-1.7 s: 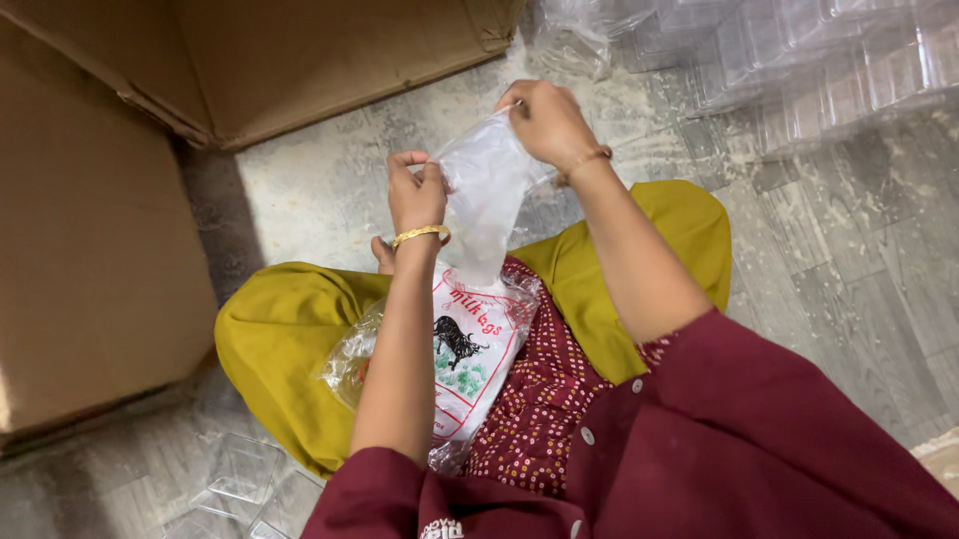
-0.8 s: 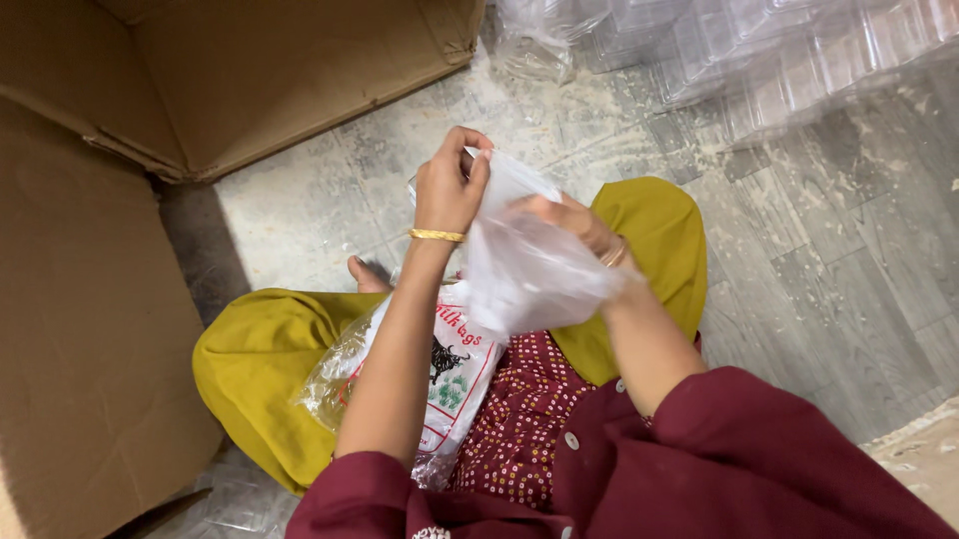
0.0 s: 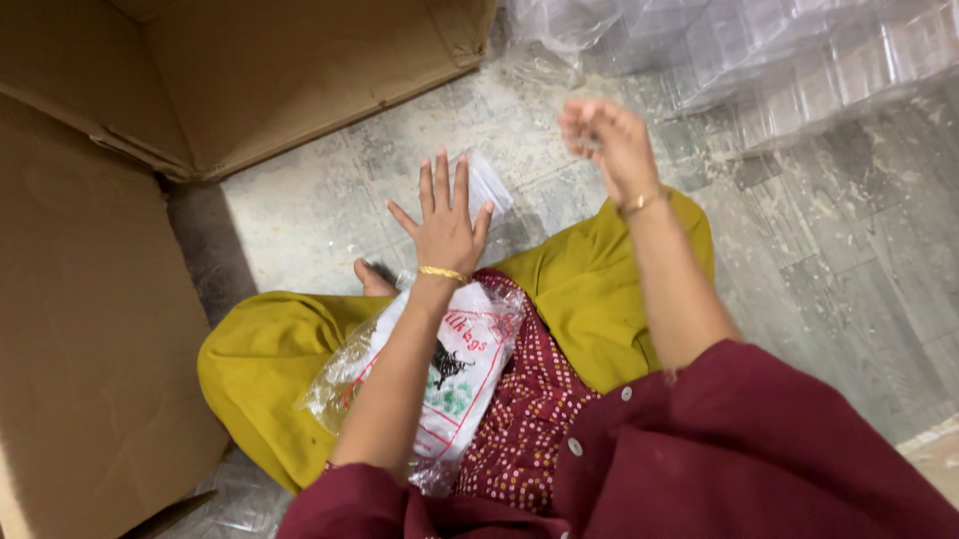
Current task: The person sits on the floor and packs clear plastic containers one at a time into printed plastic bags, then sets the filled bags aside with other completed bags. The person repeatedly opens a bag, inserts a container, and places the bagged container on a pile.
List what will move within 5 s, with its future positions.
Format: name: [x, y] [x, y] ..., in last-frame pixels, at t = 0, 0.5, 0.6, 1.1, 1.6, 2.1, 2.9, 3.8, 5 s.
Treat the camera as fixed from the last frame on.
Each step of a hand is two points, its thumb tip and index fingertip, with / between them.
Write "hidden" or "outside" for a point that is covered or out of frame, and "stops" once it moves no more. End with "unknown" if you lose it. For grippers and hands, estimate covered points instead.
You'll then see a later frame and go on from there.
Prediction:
printed packet of milk bags: [447, 371] [447, 371] [437, 378] [431, 380] [431, 381] [430, 383] [378, 484] [457, 420] [457, 420]
bunch of translucent plastic bags: hidden hidden hidden [473, 313] [476, 320] [475, 321] [658, 143] [466, 362] [484, 355]
left hand: [491, 206]/[460, 155] [422, 267]/[410, 277] [430, 276]/[421, 281] [421, 294]/[437, 275] [422, 295]/[441, 274] [439, 299]/[450, 277] [392, 453]/[403, 408] [454, 280]/[466, 283] [450, 255]/[450, 255]
right hand: [584, 110]/[570, 105] [505, 270]/[494, 263] [495, 289]/[484, 282] [467, 327]/[454, 298] [466, 332]/[460, 311] [467, 336]/[466, 318] [720, 132]/[735, 104] [491, 260]/[479, 250] [493, 262]/[493, 259]

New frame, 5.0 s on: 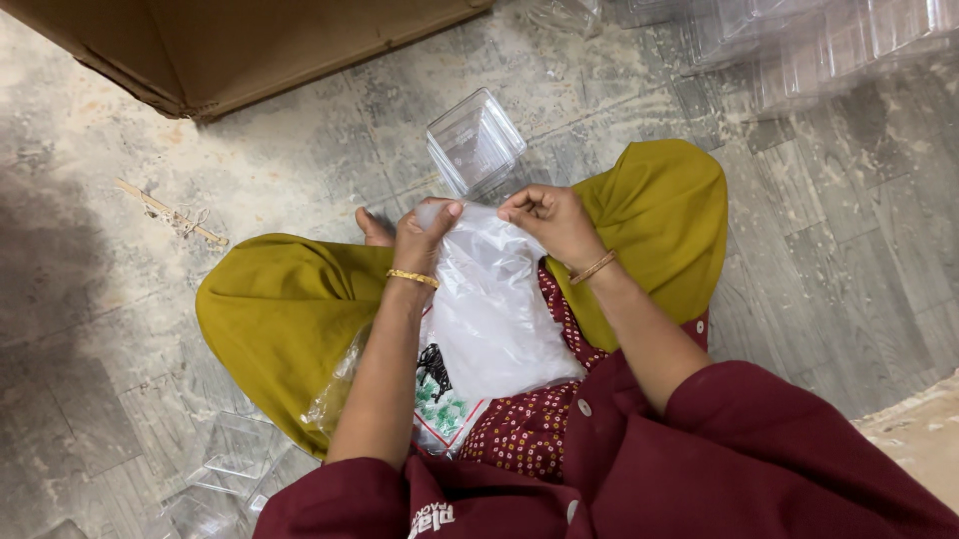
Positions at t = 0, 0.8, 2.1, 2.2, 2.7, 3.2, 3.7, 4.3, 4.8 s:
bunch of translucent plastic bags: [491, 307] [514, 316] [508, 276] [515, 282] [512, 290] [513, 282] [515, 260] [508, 269] [501, 262]
clear plastic container: [475, 141] [475, 141] [503, 164] [519, 174] [602, 34] hidden hidden hidden hidden
thin translucent plastic bag: hidden [496, 229] [522, 153] [526, 172] [595, 40] hidden hidden hidden hidden
left hand: [459, 204]/[458, 206] [463, 212]/[477, 230] [446, 167]/[437, 161] [447, 158]/[455, 162] [466, 199]/[479, 195] [439, 182]/[471, 184] [420, 157]/[457, 156] [463, 180]/[467, 192] [444, 171]/[434, 171]
right hand: [503, 213]/[503, 211] [513, 199]/[508, 204] [525, 141]/[520, 133] [526, 141]/[509, 142] outside/[643, 2] [530, 106]/[525, 112] [487, 203]/[481, 189] [502, 165]/[497, 168] [505, 122]/[497, 116]

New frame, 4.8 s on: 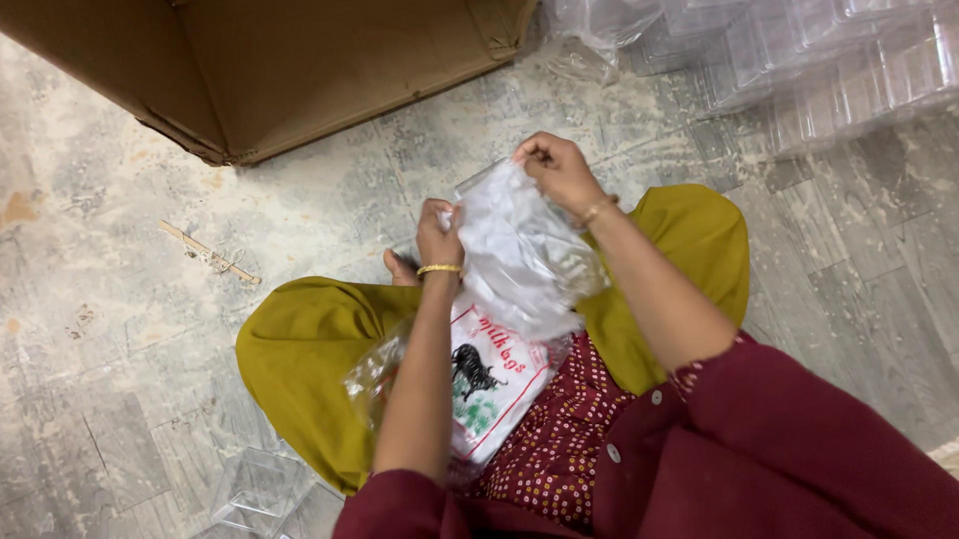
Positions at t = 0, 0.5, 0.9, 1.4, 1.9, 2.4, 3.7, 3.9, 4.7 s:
bunch of translucent plastic bags: [517, 292] [529, 286] [527, 309] [513, 302] [517, 310] [514, 300] [506, 296] [506, 287] [515, 293]
clear plastic container: [491, 192] [491, 192] [507, 218] [559, 144] [574, 144] [591, 145] stops
thin translucent plastic bag: [517, 225] [504, 213] [511, 233] [556, 148] [571, 148] [589, 148] stops
clear plastic container: hidden hidden hidden [495, 207] [495, 207] [495, 207] [495, 207] [495, 207] [514, 231]
thin translucent plastic bag: hidden hidden hidden hidden hidden [489, 253] [503, 231] [495, 219] [524, 224]
left hand: [462, 204]/[453, 204] [455, 184]/[463, 182] [471, 210]/[463, 200] [467, 219]/[467, 211] [475, 228]/[480, 215] [474, 221]/[473, 218] [466, 198]/[447, 198] [451, 203]/[436, 192] [469, 211]/[468, 205]
right hand: [522, 158]/[514, 152] [521, 158]/[514, 146] [532, 179]/[514, 191] [628, 86]/[614, 87] [561, 38]/[543, 42] [495, 232]/[495, 228] [509, 164]/[503, 156] [490, 152]/[472, 134] [502, 198]/[481, 202]

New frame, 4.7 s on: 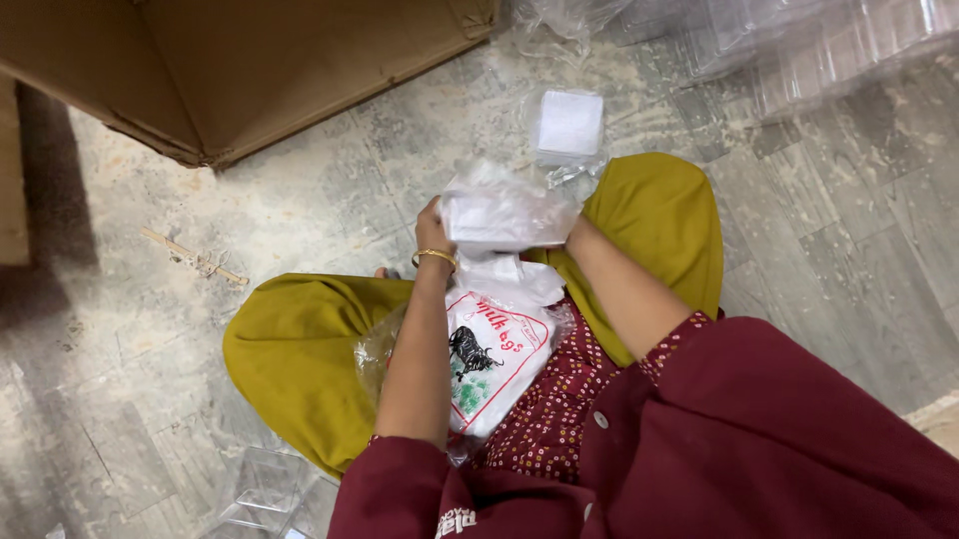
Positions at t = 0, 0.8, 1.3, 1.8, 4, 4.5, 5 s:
bunch of translucent plastic bags: [506, 279] [505, 296] [504, 307] [511, 314] [528, 312] stops
clear plastic container: [498, 217] [563, 80] outside stops
thin translucent plastic bag: [506, 210] [560, 77] outside stops
large open cardboard box: [270, 60] [270, 60] [243, 35] [216, 9] hidden [196, 60] [201, 49]
left hand: [455, 199]/[454, 193] [462, 215]/[466, 208] [465, 229]/[470, 219] [471, 227]/[476, 221] [491, 231]/[495, 224] stops
right hand: [484, 184]/[465, 190] [593, 74]/[585, 75] unknown

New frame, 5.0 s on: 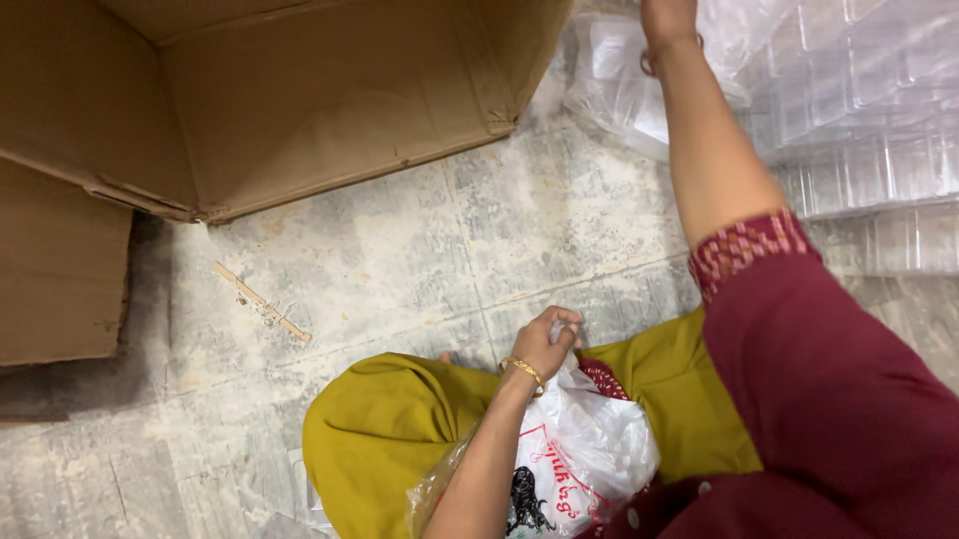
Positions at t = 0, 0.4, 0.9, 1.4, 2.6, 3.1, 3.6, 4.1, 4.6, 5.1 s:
bunch of translucent plastic bags: [599, 424] [596, 424] [586, 418] [538, 411] [542, 408] [559, 406] [574, 407] [597, 452] [670, 515] [616, 454]
clear plastic container: [644, 108] [635, 80] [591, 67] [591, 67] [591, 67] [591, 67] hidden hidden hidden hidden
thin translucent plastic bag: [637, 108] [632, 80] [591, 70] [591, 70] [591, 70] [591, 70] hidden hidden hidden hidden
tall stack of clear containers: [914, 243] [914, 243] [914, 243] [914, 243] [930, 277] [802, 205] [607, 189] [581, 207] [698, 330] [698, 330]
clear plastic container: hidden hidden hidden hidden hidden hidden [625, 150] [594, 166] [686, 304] [686, 304]
left hand: [572, 328]/[576, 322] [574, 332]/[577, 325] [558, 331]/[562, 323] [523, 338]/[528, 330] [524, 339]/[528, 332] [534, 335]/[537, 328] [541, 322]/[545, 315] [569, 334]/[584, 331] [607, 371]/[641, 358] [605, 386]/[591, 338]

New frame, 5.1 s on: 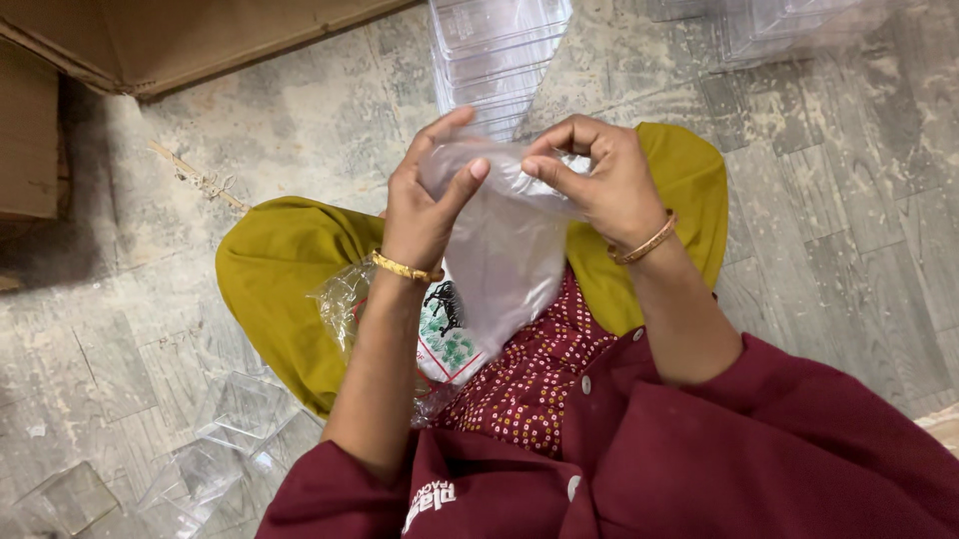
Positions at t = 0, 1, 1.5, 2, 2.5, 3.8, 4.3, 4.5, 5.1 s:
bunch of translucent plastic bags: [502, 240] [495, 197] [469, 125] [474, 112] [554, 115] [482, 199] [472, 118] [467, 103] [504, 151]
thin translucent plastic bag: [517, 187] [535, 142] [612, 69] [651, 43] [762, 98] outside stops
clear plastic container: [499, 18] [499, 18] [499, 18] outside [764, 73] outside stops
left hand: [476, 160]/[468, 125] [410, 80]/[417, 102] outside outside [509, 18]/[516, 15] [409, 119]/[452, 133] [402, 29]/[453, 49] [430, 65]/[432, 27] [442, 71]/[457, 102]
right hand: [529, 168]/[535, 158] [621, 80]/[614, 123] outside outside [698, 28]/[651, 12] outside [468, 119]/[474, 55] [492, 94]/[501, 85] [527, 53]/[518, 84]

